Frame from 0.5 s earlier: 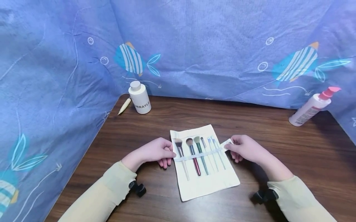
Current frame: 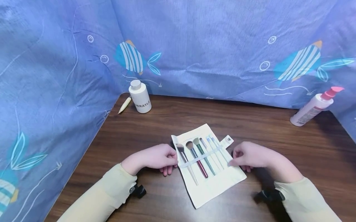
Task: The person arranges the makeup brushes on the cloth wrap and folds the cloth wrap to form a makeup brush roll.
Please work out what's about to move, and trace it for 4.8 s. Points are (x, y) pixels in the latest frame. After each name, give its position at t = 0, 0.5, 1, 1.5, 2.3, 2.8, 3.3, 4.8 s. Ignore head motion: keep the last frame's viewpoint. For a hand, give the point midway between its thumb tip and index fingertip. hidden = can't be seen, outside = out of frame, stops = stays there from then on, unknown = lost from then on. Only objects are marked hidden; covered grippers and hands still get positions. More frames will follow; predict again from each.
white cloth wrap with makeup brushes: (207, 163) (206, 163) (205, 161) (207, 156) (208, 152) (206, 147) (206, 146) (207, 144)
left hand: (175, 165) (168, 141) (169, 152) (172, 170) (176, 167) (177, 156) (179, 147) (200, 168)
right hand: (234, 165) (239, 170) (237, 151) (237, 139) (229, 176) (234, 164) (238, 156) (224, 159)

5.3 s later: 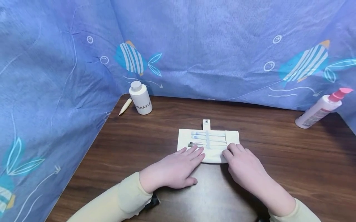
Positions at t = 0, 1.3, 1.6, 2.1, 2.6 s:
white cloth wrap with makeup brushes: (208, 147) (211, 154) stops
left hand: (201, 168) (187, 147) (193, 152) (200, 171) (200, 169)
right hand: (231, 161) (233, 155) (231, 152) (229, 152) (209, 138)

